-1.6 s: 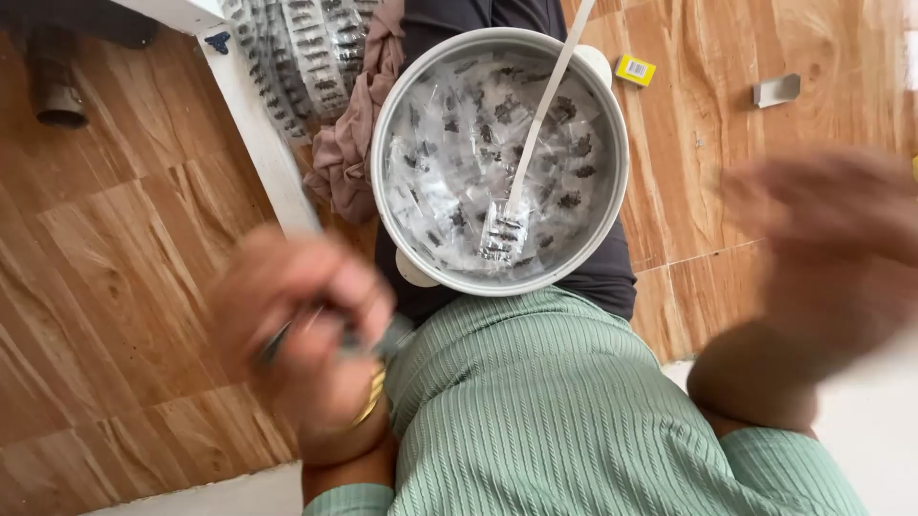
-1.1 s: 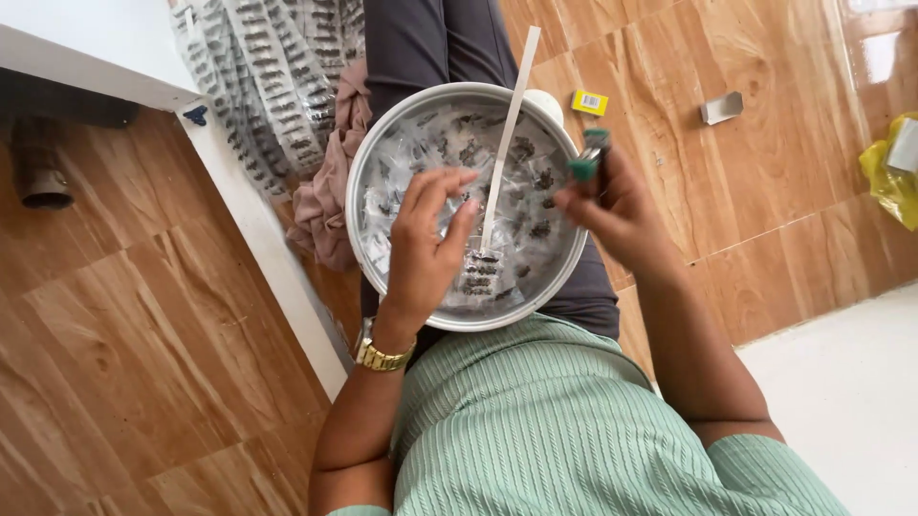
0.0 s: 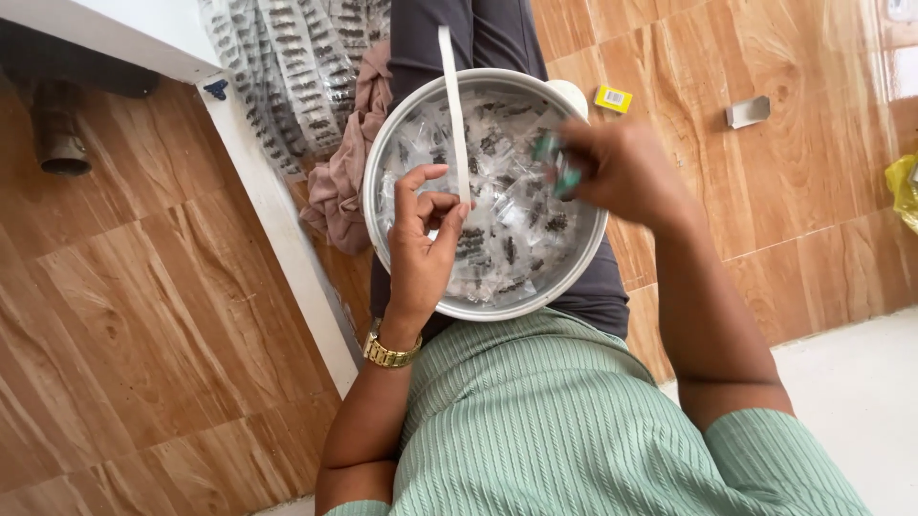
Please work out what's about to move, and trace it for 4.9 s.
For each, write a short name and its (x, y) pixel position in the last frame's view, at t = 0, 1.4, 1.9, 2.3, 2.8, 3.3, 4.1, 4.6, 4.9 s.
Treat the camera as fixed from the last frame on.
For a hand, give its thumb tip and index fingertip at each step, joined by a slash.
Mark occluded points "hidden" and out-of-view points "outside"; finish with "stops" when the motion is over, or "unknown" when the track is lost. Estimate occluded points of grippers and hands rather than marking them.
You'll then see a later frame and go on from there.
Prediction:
small green stapler: (556, 163) (531, 174) (555, 153) (555, 146) (545, 152) (548, 149) (547, 188) (535, 209) (529, 209)
white strip with stapled packets: (462, 169) (491, 183) (513, 158) (510, 165) (501, 171) (503, 169) (497, 181) (515, 186) (518, 178)
small clear packet of dark bits: hidden (478, 209) (489, 202) (490, 204) (483, 204) (484, 205) (482, 212) (494, 219) (490, 220)
left hand: (461, 205)/(441, 170) (491, 226)/(465, 143) (505, 228)/(458, 162) (505, 221)/(498, 202) (495, 207)/(492, 207) (498, 207)/(494, 209) (496, 205)/(490, 208) (509, 215)/(502, 217) (503, 218)/(497, 220)
right hand: (547, 195)/(553, 152) (489, 216)/(504, 198) (491, 192)/(512, 185) (492, 192)/(512, 180) (489, 198)/(508, 186) (494, 200)/(513, 187) (569, 193)/(540, 180) (533, 227)/(520, 197) (529, 229)/(521, 199)

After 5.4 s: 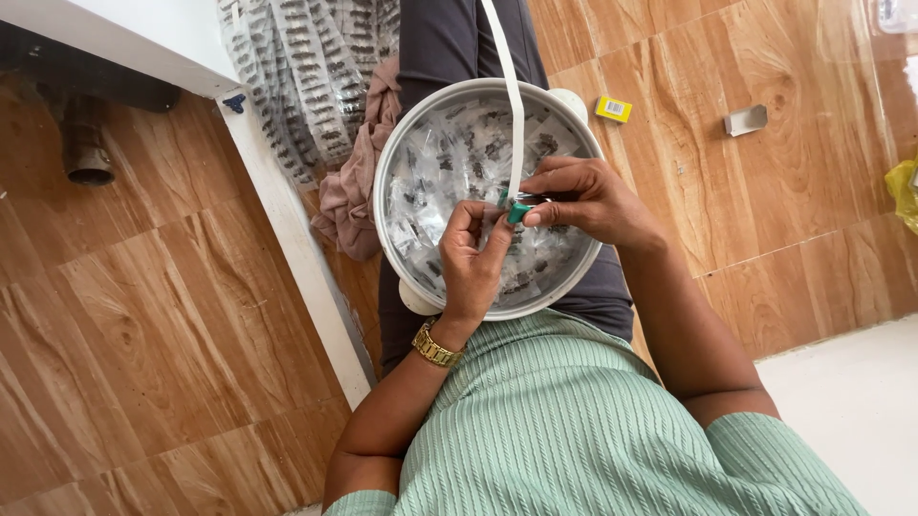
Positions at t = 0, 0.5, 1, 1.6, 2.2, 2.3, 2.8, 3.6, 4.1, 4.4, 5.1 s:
small green stapler: (528, 208) (524, 207) (505, 184) (505, 209) (571, 178) (568, 179) (559, 189) (579, 170) (562, 181) (564, 168) (582, 158)
white strip with stapled packets: (515, 172) (505, 176) (494, 153) (429, 170) (460, 166) (468, 164) (510, 173) (508, 172) (501, 172) (511, 167) (523, 159)
small clear packet of dark bits: hidden hidden hidden hidden hidden hidden (507, 216) (503, 200) (499, 206) (504, 202) (506, 196)
left hand: (508, 214)/(502, 220) (515, 225)/(502, 195) (493, 197)/(487, 173) (429, 192)/(402, 159) (472, 202)/(479, 178) (494, 212)/(487, 174) (505, 217)/(501, 218) (512, 205)/(493, 177) (489, 193)/(491, 190) (498, 195)/(500, 198) (518, 199)/(513, 197)
right hand: (525, 222)/(516, 199) (518, 228)/(509, 204) (501, 201)/(496, 182) (494, 246)/(521, 215) (521, 193)/(531, 192) (519, 195)/(526, 192) (512, 216)/(519, 180) (517, 191)/(534, 187) (507, 202)/(520, 198) (511, 194)/(526, 188) (519, 180)/(534, 182)

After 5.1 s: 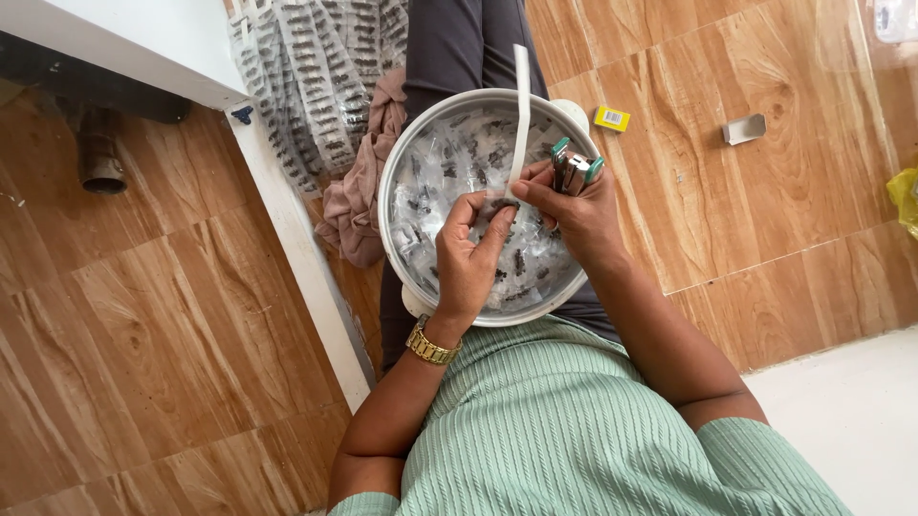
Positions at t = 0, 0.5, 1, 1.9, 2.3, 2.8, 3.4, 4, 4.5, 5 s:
small green stapler: (574, 168) (577, 168) (577, 163) (554, 157) (566, 156) (585, 145) (559, 196) (553, 217) stops
white strip with stapled packets: (516, 169) (515, 169) (515, 168) (506, 166) (515, 168) (506, 175) (508, 179) (534, 187) stops
small clear packet of dark bits: (501, 205) (502, 203) (507, 203) (508, 202) (511, 204) (503, 209) (503, 213) (517, 222) stops
left hand: (511, 208)/(507, 206) (512, 204)/(513, 209) (505, 210)/(515, 221) (499, 218)/(511, 212) (509, 216)/(521, 235) (503, 208)/(512, 234) (503, 214)/(512, 241) (530, 224)/(523, 243) (522, 228)/(518, 245) (522, 229)/(520, 243)
right hand: (513, 190)/(528, 191) (512, 187)/(530, 188) (513, 187)/(531, 188) (511, 188)/(523, 177) (507, 186)/(524, 174) (550, 170)/(550, 161) (562, 210)/(545, 194) (556, 237)/(548, 206) (546, 239)/(544, 207) (540, 244)/(542, 213)

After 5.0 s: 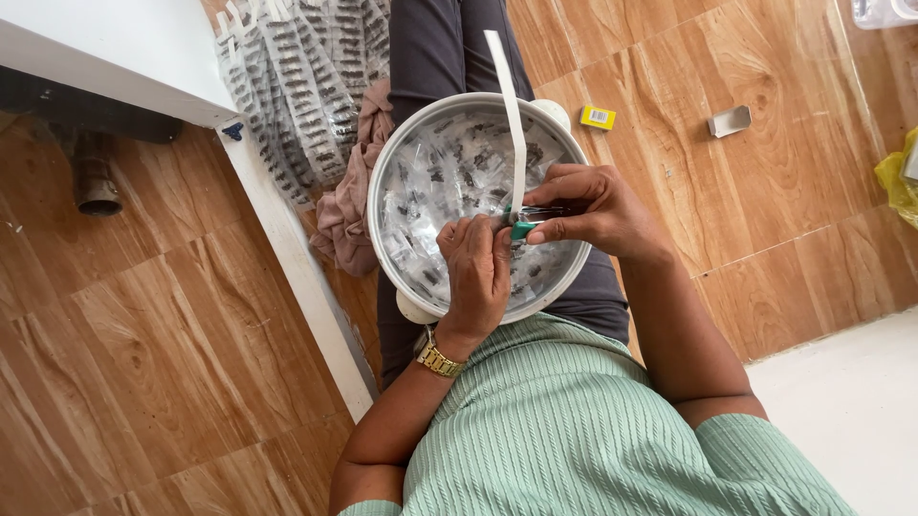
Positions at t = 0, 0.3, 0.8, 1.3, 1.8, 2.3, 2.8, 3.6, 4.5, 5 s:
small green stapler: (534, 221) (537, 219) (534, 221) (513, 195) (543, 173) (535, 176) (496, 177) (525, 226) (566, 173) (550, 181)
white strip with stapled packets: (518, 186) (520, 187) (513, 189) (499, 169) (481, 183) (450, 174) (448, 181) (463, 177) (478, 181) (490, 184)
small clear packet of dark bits: hidden hidden hidden hidden hidden hidden hidden (494, 177) (499, 207) (493, 213)
left hand: (506, 229)/(506, 244) (505, 235)/(508, 214) (527, 242)/(509, 210) (511, 210)/(500, 182) (488, 205)/(481, 193) (456, 198)/(444, 177) (449, 202)/(424, 153) (487, 199)/(487, 186) (507, 221)/(491, 188) (484, 210)/(473, 170)
right hand: (526, 243)/(526, 213) (529, 239)/(527, 212) (522, 243)/(521, 215) (513, 212)/(509, 189) (516, 214)/(522, 190) (509, 209)/(515, 186) (505, 180)/(489, 164) (502, 208)/(501, 201) (515, 208)/(526, 199) (496, 217)/(511, 204)

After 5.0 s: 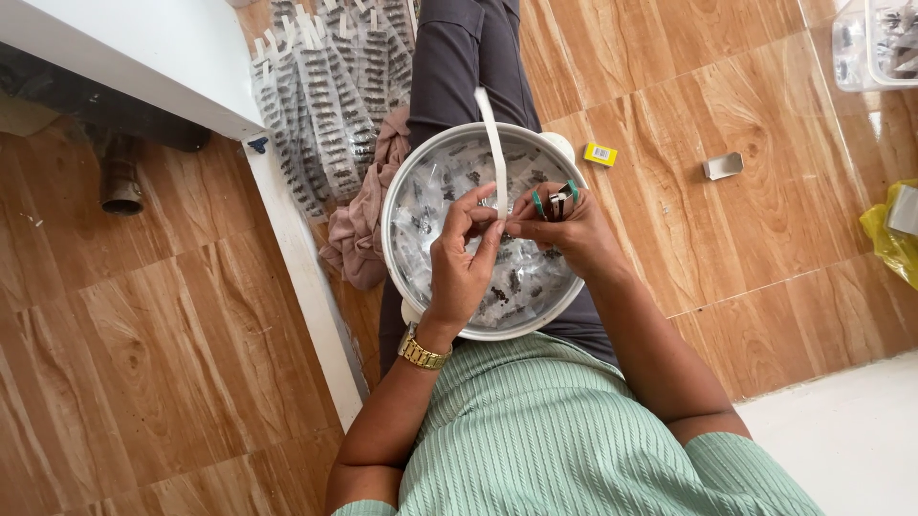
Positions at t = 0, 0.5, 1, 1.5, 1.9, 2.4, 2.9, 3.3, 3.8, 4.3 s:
small green stapler: (556, 202) (565, 198) (561, 197) (560, 192) (554, 195) (552, 193) (553, 190) (553, 191) (552, 191) (560, 171)
left hand: (495, 223)/(488, 187) (498, 222)/(497, 213) (490, 215)/(494, 215) (487, 213)/(492, 214) (487, 215)/(489, 216) (492, 222)/(497, 224) (508, 227)/(502, 225) stops
right hand: (505, 232)/(520, 222) (506, 221)/(524, 215) (515, 219)/(528, 218) (521, 214)/(527, 207) (514, 216)/(519, 212) (503, 221)/(513, 213) (502, 216)/(513, 211) (503, 218)/(517, 215) (506, 221)/(520, 218) (547, 187)/(543, 177)

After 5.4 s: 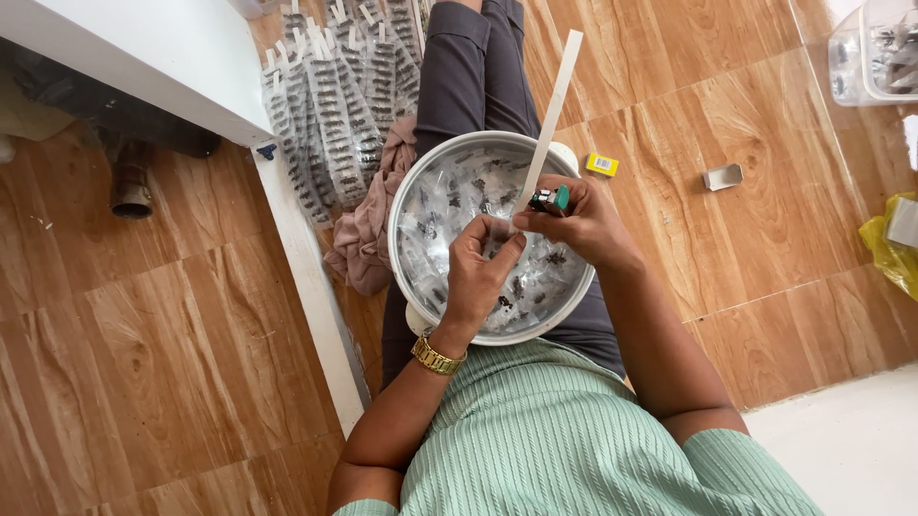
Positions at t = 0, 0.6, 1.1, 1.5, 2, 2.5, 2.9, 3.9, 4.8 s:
small green stapler: (549, 201) (556, 192) (562, 180) (553, 212) (537, 215) (537, 194) (529, 214) (550, 192) (549, 194)
white strip with stapled packets: (529, 189) (536, 189) (512, 206) (513, 207) (513, 206) (510, 205) (507, 201) (513, 206) (521, 202)
left hand: (526, 237)/(519, 238) (519, 231)/(513, 237) (506, 229)/(503, 235) (509, 229)/(506, 235) (510, 229)/(505, 234) (509, 229)/(503, 236) (504, 230)/(498, 238) (510, 236)/(507, 242) (522, 235)/(514, 244)
right hand: (510, 222)/(528, 223) (524, 216)/(534, 220) (554, 190)/(559, 205) (560, 234)/(546, 203) (546, 238)/(534, 212) (541, 206)/(536, 179) (532, 225)/(525, 198) (521, 216)/(524, 213) (522, 218)/(530, 224)

